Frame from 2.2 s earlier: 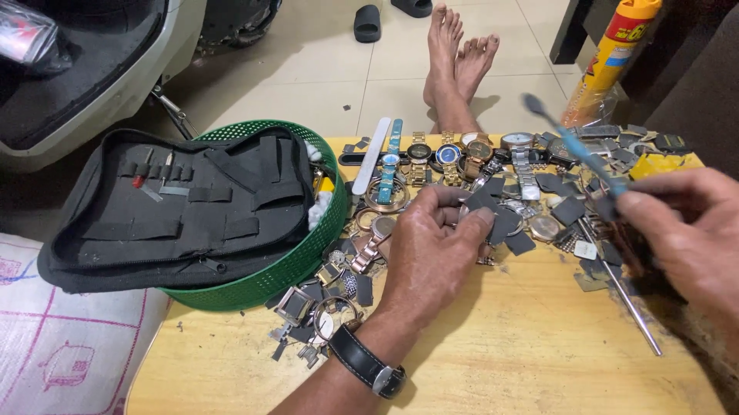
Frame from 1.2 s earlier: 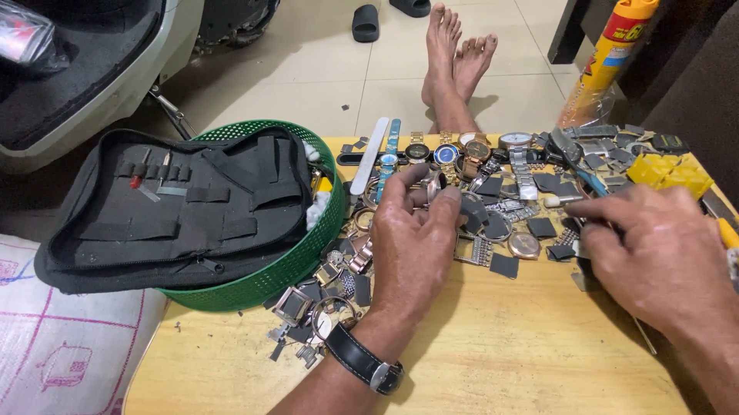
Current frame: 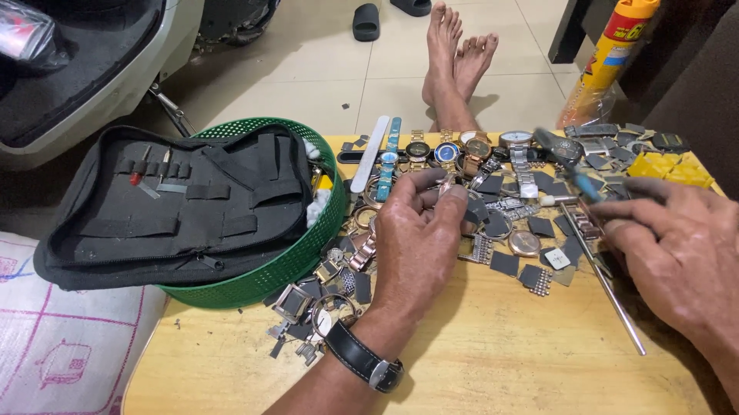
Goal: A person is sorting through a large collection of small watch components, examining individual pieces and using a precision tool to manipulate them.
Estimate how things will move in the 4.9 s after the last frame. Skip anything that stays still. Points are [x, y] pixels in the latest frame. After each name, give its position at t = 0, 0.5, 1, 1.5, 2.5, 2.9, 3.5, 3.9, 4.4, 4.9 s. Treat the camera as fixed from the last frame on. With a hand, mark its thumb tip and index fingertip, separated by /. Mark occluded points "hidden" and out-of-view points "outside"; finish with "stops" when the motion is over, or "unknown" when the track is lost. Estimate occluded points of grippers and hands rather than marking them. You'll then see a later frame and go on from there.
blue toothbrush: [587, 187] [601, 197] [577, 180] stops
round silver watch case: [445, 186] [449, 185] [453, 187] [471, 192] [513, 219] [537, 250] [538, 248] [550, 238] [555, 217] [528, 227]
small dark sandpaper piece: hidden hidden [643, 232] [648, 195] [531, 210] [529, 229] [538, 220] [553, 212] [576, 199] [541, 198]
left hand: [459, 199]/[443, 172] [463, 199]/[449, 173] [464, 202]/[453, 179] [472, 205]/[471, 192] [522, 238]/[519, 210] [518, 248]/[538, 229] [518, 243]/[526, 223] [546, 261]/[536, 239] [490, 270]/[516, 260] [524, 230]/[515, 229]
right hand: [612, 223]/[602, 219] [661, 210]/[659, 210] [666, 246]/[662, 226] [679, 184]/[681, 157] [542, 210]/[534, 205] [544, 228]/[526, 218] [549, 219]/[538, 207] [566, 203]/[551, 196] [589, 186]/[580, 183] [557, 195]/[544, 184]

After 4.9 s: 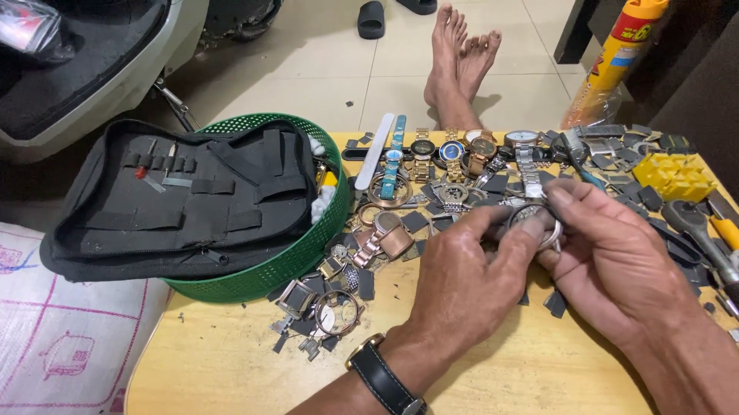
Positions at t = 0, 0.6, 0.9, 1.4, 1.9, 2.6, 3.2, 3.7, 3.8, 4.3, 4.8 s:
round silver watch case: [536, 227] [512, 214] [514, 223] [519, 234] [515, 232] [511, 227] [518, 230] [525, 229] [526, 229] [524, 240] [529, 243]
small dark sandpaper piece: [548, 198] [559, 201] [524, 208] [526, 216] [524, 214] [525, 215] [531, 219] [538, 205] [538, 205] [526, 222] [526, 218]
left hand: [533, 230]/[522, 228] [509, 222]/[502, 214] [521, 231]/[517, 226] [515, 238]/[513, 221] [497, 224]/[507, 216] [493, 223]/[504, 217] [499, 225]/[506, 225] [506, 228]/[512, 228] [508, 229]/[513, 226] [511, 235]/[516, 229] [522, 242]/[530, 231]
right hand: [565, 196]/[551, 184] [575, 189]/[569, 174] [538, 212]/[527, 198] [542, 211]/[534, 201] [537, 214]/[528, 203] [540, 212]/[525, 197] [545, 215]/[531, 192] [553, 200]/[537, 190] [554, 203]/[537, 193] [540, 218]/[527, 204] [541, 215]/[531, 205]

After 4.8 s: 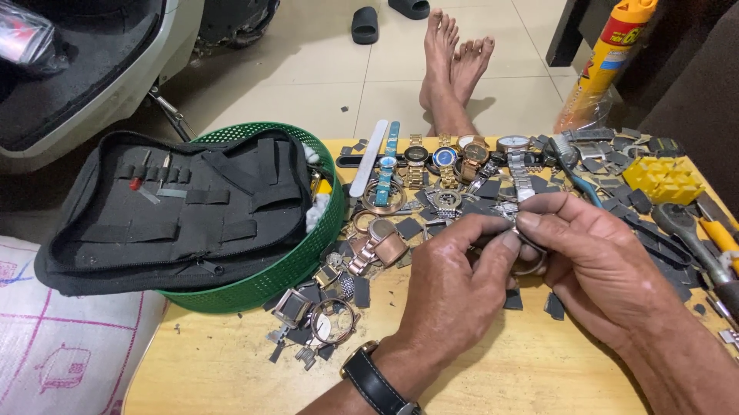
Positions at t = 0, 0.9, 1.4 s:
round silver watch case: [522, 247] [515, 233] [529, 250]
left hand: [513, 247]/[522, 236] [505, 235]/[507, 224] [523, 241]/[527, 238]

